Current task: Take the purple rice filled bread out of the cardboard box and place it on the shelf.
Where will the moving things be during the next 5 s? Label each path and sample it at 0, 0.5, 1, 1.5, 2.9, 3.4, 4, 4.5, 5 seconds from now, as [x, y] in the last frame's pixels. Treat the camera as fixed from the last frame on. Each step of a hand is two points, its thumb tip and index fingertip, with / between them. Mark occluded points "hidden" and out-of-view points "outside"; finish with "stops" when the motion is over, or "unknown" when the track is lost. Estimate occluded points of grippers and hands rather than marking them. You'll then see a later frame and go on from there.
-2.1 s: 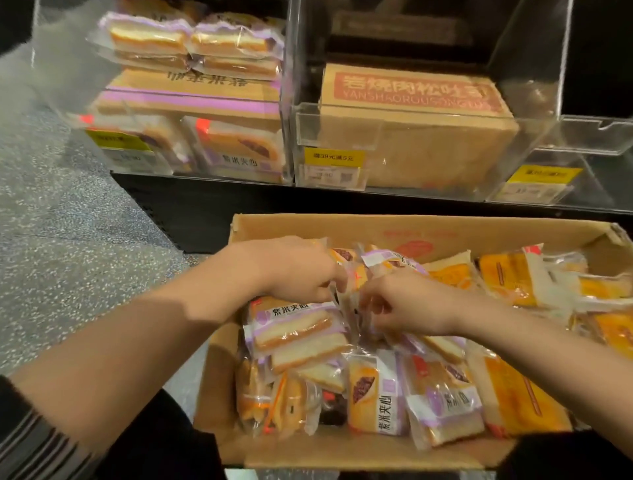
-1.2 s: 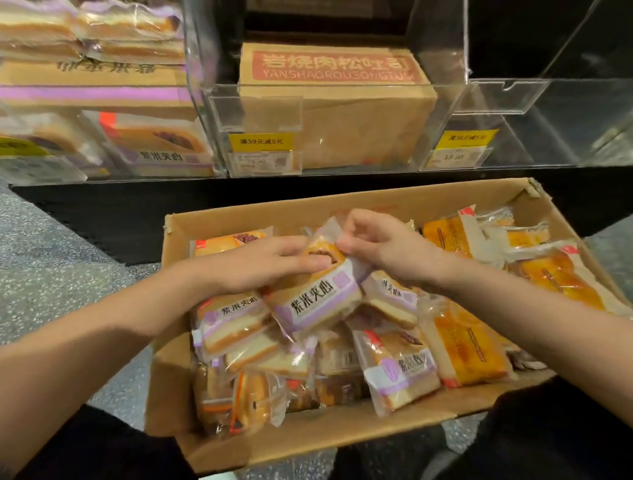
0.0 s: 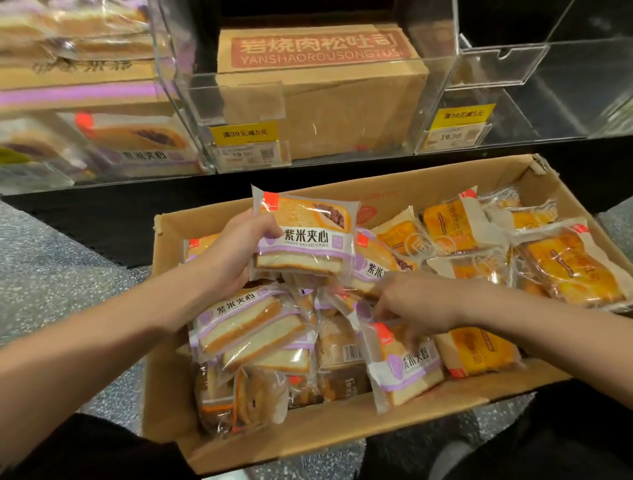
purple rice bread packet: [303, 236] [298, 260] [213, 182] outside outside outside stops
purple rice bread packet: [402, 361] [335, 250] [277, 177] outside [95, 56] [99, 70] stops
purple rice bread packet: hidden hidden [369, 278] [369, 278] [369, 278] [369, 278] [369, 278] [376, 273] [355, 209]
left hand: [280, 235]/[289, 219] [327, 203]/[321, 210] [249, 163]/[258, 162] outside [27, 58]/[8, 34] [35, 59]/[52, 39] [286, 256]/[292, 250] [335, 269]/[329, 272] [358, 197]/[347, 202]
right hand: [401, 352]/[391, 324] [330, 226]/[352, 208] [291, 185]/[297, 188] [59, 16]/[73, 26] [9, 81]/[64, 58] [88, 84]/[50, 59] [357, 253]/[349, 230] [383, 290]/[405, 266] [357, 204]/[371, 218]

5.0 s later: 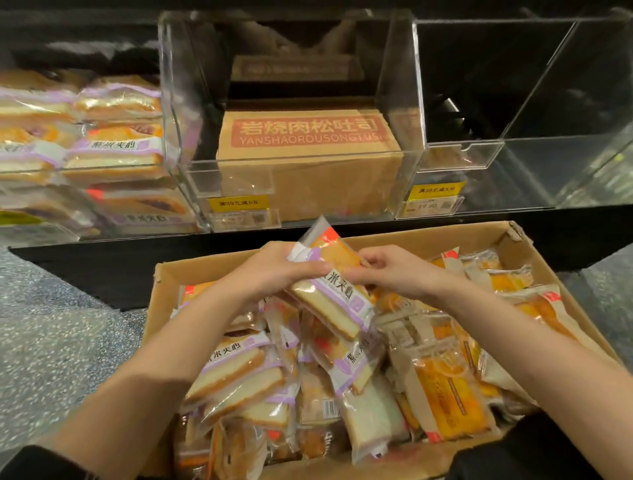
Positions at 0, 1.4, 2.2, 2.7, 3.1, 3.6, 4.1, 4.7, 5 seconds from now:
purple rice bread packet: [331, 282] [55, 201] outside outside outside outside outside [12, 78] [12, 78]
purple rice bread packet: hidden [189, 231] [104, 98] [111, 77] [119, 73] stops
left hand: [336, 267]/[326, 271] [35, 190]/[45, 188] outside outside outside outside outside [49, 189]/[46, 187] [173, 256]/[182, 257]
right hand: [337, 272]/[350, 283] [214, 237]/[174, 144] [82, 132]/[73, 80] [64, 109]/[102, 70] [14, 173]/outside outside outside [23, 112]/outside [190, 231]/[172, 235]

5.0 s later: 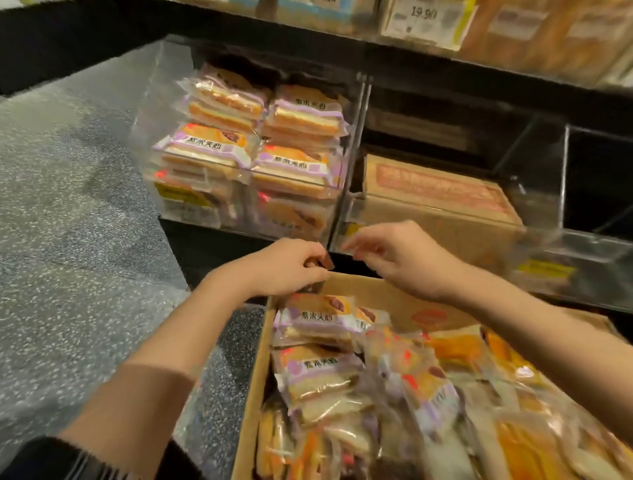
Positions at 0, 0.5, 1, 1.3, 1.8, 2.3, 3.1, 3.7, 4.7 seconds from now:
purple rice bread packet: hidden [381, 360] [385, 318] [381, 323] [392, 317] [389, 309] [264, 172] [154, 145] [195, 117]
purple rice bread packet: hidden hidden hidden hidden [408, 372] [408, 367] [356, 255] [295, 141] [310, 155]
left hand: [331, 268]/[332, 271] [355, 348]/[357, 339] [415, 350]/[395, 318] [398, 306]/[372, 303] [408, 283]/[392, 299] [402, 276]/[392, 293] [214, 162]/[237, 148] [105, 125]/[111, 125] [121, 133]/[144, 135]
right hand: [360, 252]/[340, 251] [402, 352]/[368, 313] [387, 314]/[394, 304] [428, 277]/[419, 286] [433, 397]/[431, 360] [435, 410]/[417, 357] [363, 251]/[386, 245] [295, 131]/[290, 96] [193, 148]/[176, 67]

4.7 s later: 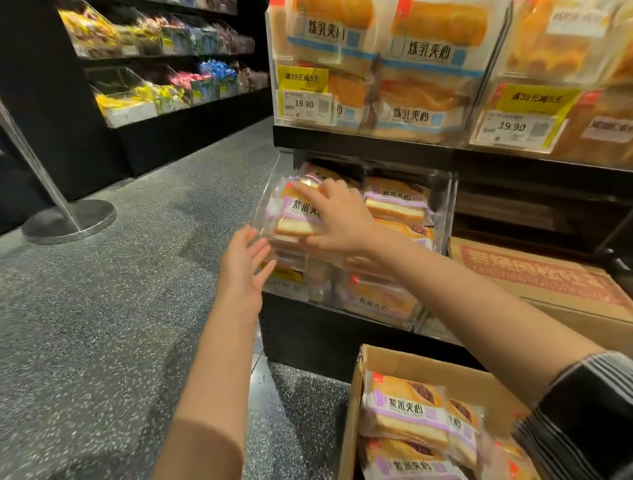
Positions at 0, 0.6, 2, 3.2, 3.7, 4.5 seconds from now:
purple rice bread packet: [300, 211] [296, 220] [305, 222] stops
purple rice bread packet: [405, 409] [405, 409] [409, 387] [383, 357] [319, 240] [294, 219]
purple rice bread packet: hidden hidden [417, 431] [406, 446] [408, 328] [385, 192]
left hand: [249, 229]/[261, 227] [281, 244]/[286, 242] [400, 365]/[382, 347] [376, 342]/[373, 321] [294, 243]/[286, 243] [275, 222]/[266, 227]
right hand: [298, 237]/[292, 176] [290, 226]/[290, 200] [428, 397]/[426, 400] [425, 452]/[410, 432] [417, 325]/[395, 312] [376, 205]/[374, 179]

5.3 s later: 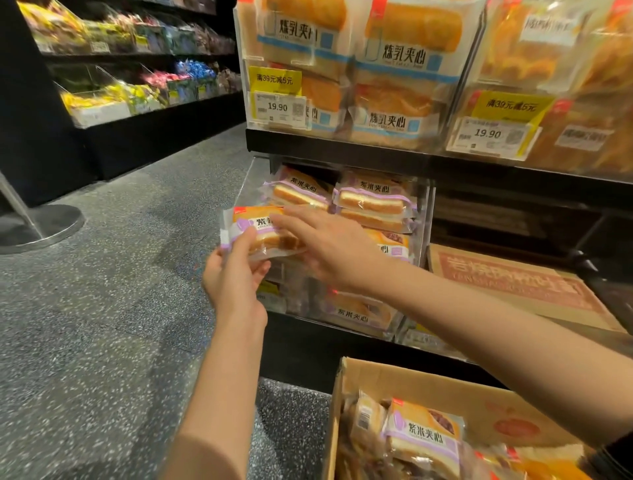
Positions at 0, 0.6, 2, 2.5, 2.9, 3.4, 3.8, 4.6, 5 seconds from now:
purple rice bread packet: [263, 231] [295, 185] [292, 179] stops
purple rice bread packet: outside outside outside outside outside [479, 448] [450, 427] [343, 282] [273, 250]
purple rice bread packet: hidden hidden hidden hidden hidden outside outside [423, 298] [364, 231]
left hand: [253, 229]/[245, 232] [261, 235]/[264, 229] [434, 438]/[425, 416] outside/[445, 472] outside/[470, 446] [463, 389]/[439, 399] [435, 373]/[428, 380] [288, 255]/[303, 258] [235, 248]/[242, 242]
right hand: [304, 261]/[277, 219] [312, 204]/[293, 174] [461, 421]/[440, 420] outside/[499, 473] outside/[504, 466] [490, 397]/[483, 412] outside/[465, 440] [405, 263]/[405, 257] [365, 215]/[359, 210]

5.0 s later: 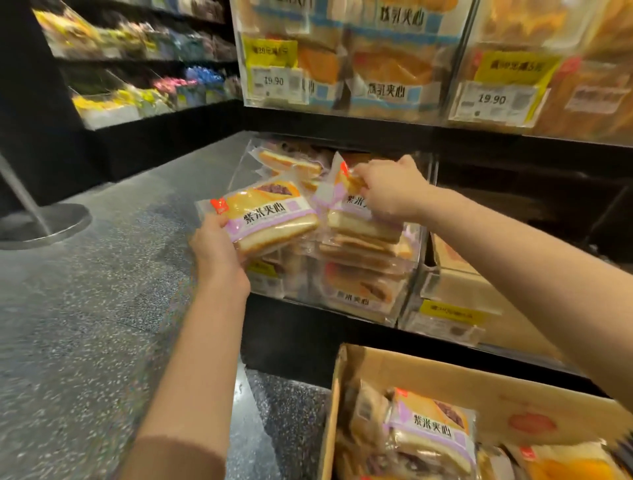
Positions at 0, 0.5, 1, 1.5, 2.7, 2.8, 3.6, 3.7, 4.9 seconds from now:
purple rice bread packet: [263, 214] [279, 203] [283, 205] [284, 204] [266, 192] [259, 189] [283, 158] [282, 158] [280, 153]
purple rice bread packet: [361, 201] [364, 178] [366, 178] [362, 173] [375, 166] stops
left hand: [228, 220]/[235, 213] [254, 201]/[254, 199] [256, 204]/[256, 201] [261, 203]/[261, 201] [250, 197]/[260, 188] [244, 189]/[261, 179] [216, 211]/[218, 193] [216, 215]/[215, 195] [248, 211]/[254, 196]
right hand: [363, 188]/[357, 185] [340, 185]/[344, 153] [358, 201]/[335, 148] [373, 187]/[364, 165] [288, 229]/[260, 190] [285, 209]/[257, 177] [262, 172]/[237, 137] [259, 174]/[238, 135] [276, 182]/[251, 170]

